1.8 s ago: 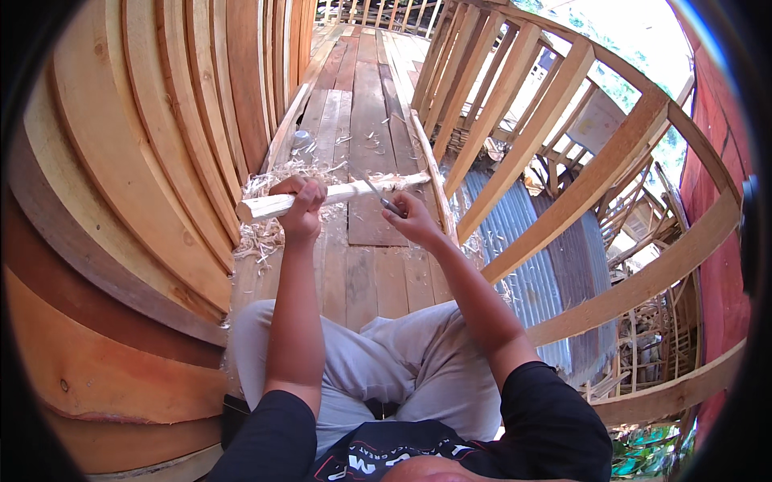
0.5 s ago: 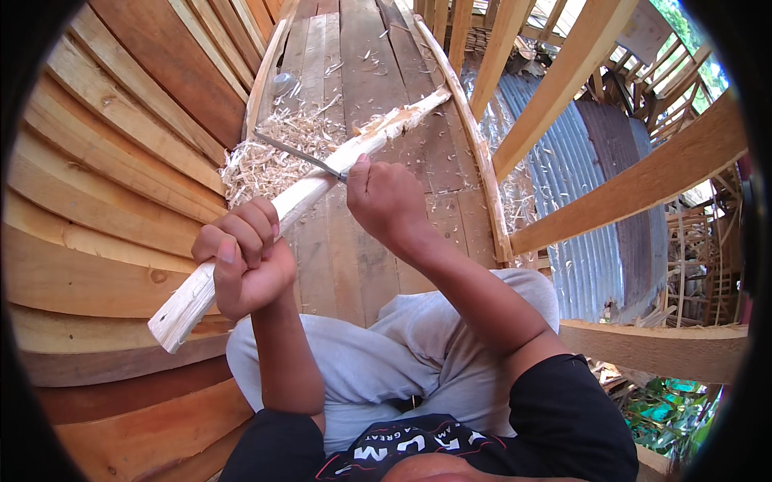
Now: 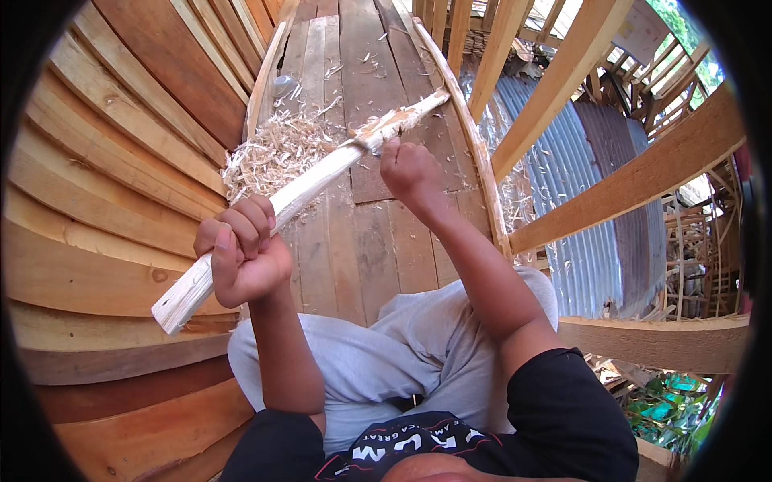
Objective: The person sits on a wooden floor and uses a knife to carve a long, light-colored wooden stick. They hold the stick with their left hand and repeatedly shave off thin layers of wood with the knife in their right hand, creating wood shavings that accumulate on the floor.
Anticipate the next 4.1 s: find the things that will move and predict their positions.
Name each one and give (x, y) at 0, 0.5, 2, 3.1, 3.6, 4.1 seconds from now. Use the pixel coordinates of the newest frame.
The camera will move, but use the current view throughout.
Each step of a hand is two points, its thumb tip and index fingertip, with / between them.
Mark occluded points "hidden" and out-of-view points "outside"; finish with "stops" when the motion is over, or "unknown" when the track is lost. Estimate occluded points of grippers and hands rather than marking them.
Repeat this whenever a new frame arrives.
long pale carved wooden stick: (318, 177) (312, 175) (325, 176) (319, 184) (336, 188) (331, 189)
metal carving knife: (364, 147) (356, 150) (377, 140) (327, 176) (387, 134) (388, 137)
left hand: (223, 234)/(232, 253) (210, 225)/(220, 246) (217, 228)/(230, 259) (226, 238)/(239, 262) (295, 267)/(287, 273) (292, 264)/(283, 271)
right hand: (395, 139)/(398, 165) (391, 150)/(393, 177) (402, 148)/(401, 171) (374, 161)/(377, 193) (418, 138)/(416, 164) (416, 144)/(412, 168)

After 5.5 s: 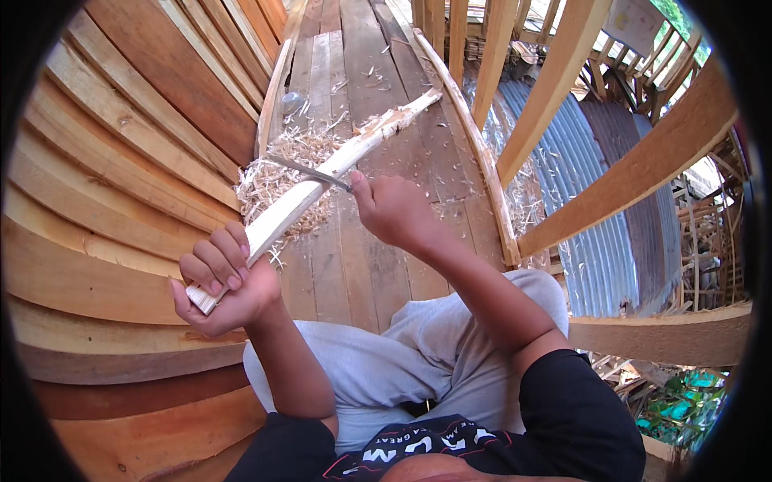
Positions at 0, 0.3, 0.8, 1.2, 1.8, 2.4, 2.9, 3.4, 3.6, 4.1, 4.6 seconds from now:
long pale carved wooden stick: (321, 180) (319, 183) (318, 187) (314, 184) (333, 180) (346, 181) (344, 182) (340, 173) (344, 176) (328, 186) (334, 189)
metal carving knife: (326, 178) (340, 195) (340, 196) (331, 189) (344, 175) (368, 148) (341, 163) (353, 158) (368, 151) (331, 176) (380, 146)
left hand: (169, 280)/(210, 293) (174, 277)/(214, 294) (179, 281)/(218, 297) (176, 273)/(210, 289) (204, 273)/(234, 289) (219, 277)/(254, 289) (226, 283)/(261, 293) (233, 278)/(266, 288) (233, 281)/(267, 292) (221, 282)/(262, 295) (232, 294)/(274, 304)
right hand: (355, 173)/(373, 210) (355, 219)/(392, 225) (352, 226)/(387, 231) (351, 179)/(365, 216) (372, 172)/(377, 203) (395, 158)/(396, 186) (373, 166)/(377, 194) (384, 161)/(391, 190) (392, 156)/(398, 184) (375, 173)/(383, 202) (406, 149)/(406, 175)

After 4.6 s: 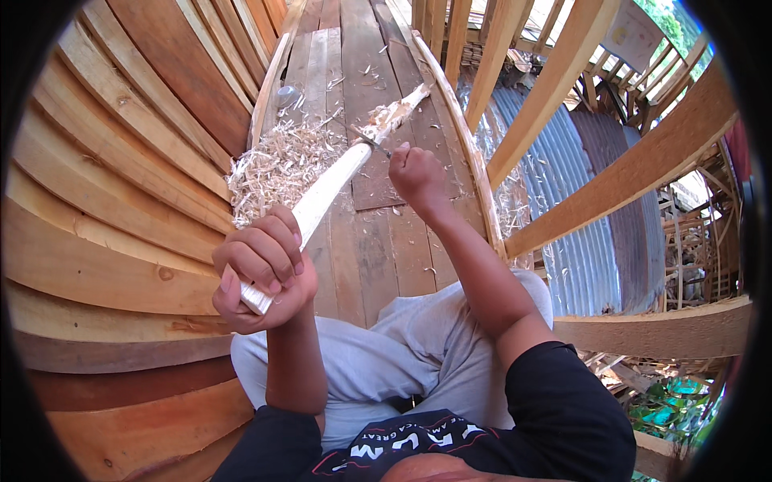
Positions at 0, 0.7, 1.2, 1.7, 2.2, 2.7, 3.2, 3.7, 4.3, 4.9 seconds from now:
long pale carved wooden stick: (335, 178) (350, 182) (344, 172) (355, 169) (366, 186) (341, 172) (325, 192) (331, 193) (318, 181) (328, 180)
metal carving knife: (373, 143) (411, 130) (373, 148) (349, 159) (382, 159) (376, 152) (344, 166) (334, 170) (336, 169) (330, 169)
left hand: (231, 279)/(270, 291) (242, 307)/(285, 314) (211, 291)/(254, 306) (221, 268)/(245, 281) (193, 271)/(233, 291) (174, 263)/(209, 275) (193, 276)/(226, 291) (201, 300)/(240, 313) (209, 262)/(233, 273) (220, 264)/(250, 274)
right hand: (398, 147)/(397, 173) (432, 144)/(429, 164) (398, 153)/(395, 174) (379, 161)/(378, 183) (379, 179)/(395, 191) (390, 162)/(390, 186) (377, 167)/(379, 188) (375, 168)/(377, 194) (369, 174)/(375, 197) (366, 170)/(370, 200)

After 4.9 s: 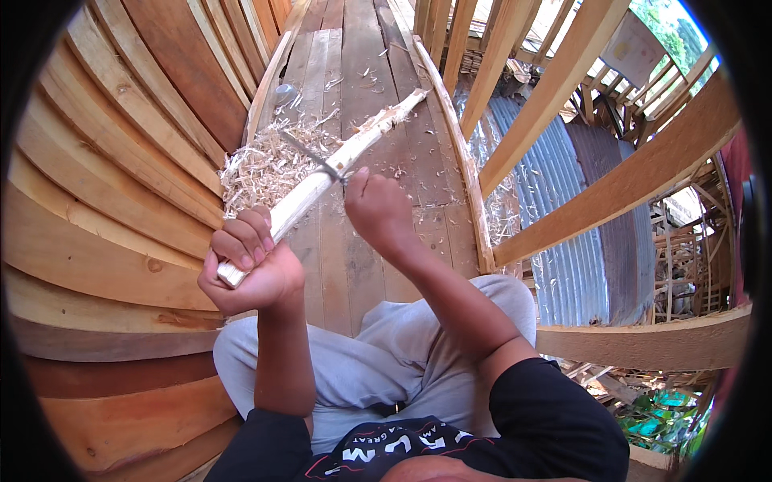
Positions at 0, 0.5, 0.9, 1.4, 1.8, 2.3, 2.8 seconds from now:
long pale carved wooden stick: (323, 176) (323, 177) (330, 180) (322, 185) (330, 178) (313, 188) (319, 181)
metal carving knife: (326, 166) (333, 162) (348, 157) (338, 168) (375, 146) (307, 199) (336, 173)
left hand: (210, 254)/(239, 266) (214, 253)/(244, 267) (210, 261)/(241, 275) (203, 268)/(239, 285) (199, 266)/(230, 283) (189, 279)/(223, 294) (203, 273)/(239, 286)
right hand: (362, 169)/(365, 199) (367, 167)/(366, 195) (372, 162)/(373, 191) (380, 162)/(378, 187) (386, 160)/(383, 183) (350, 184)/(352, 211) (368, 165)/(362, 196)

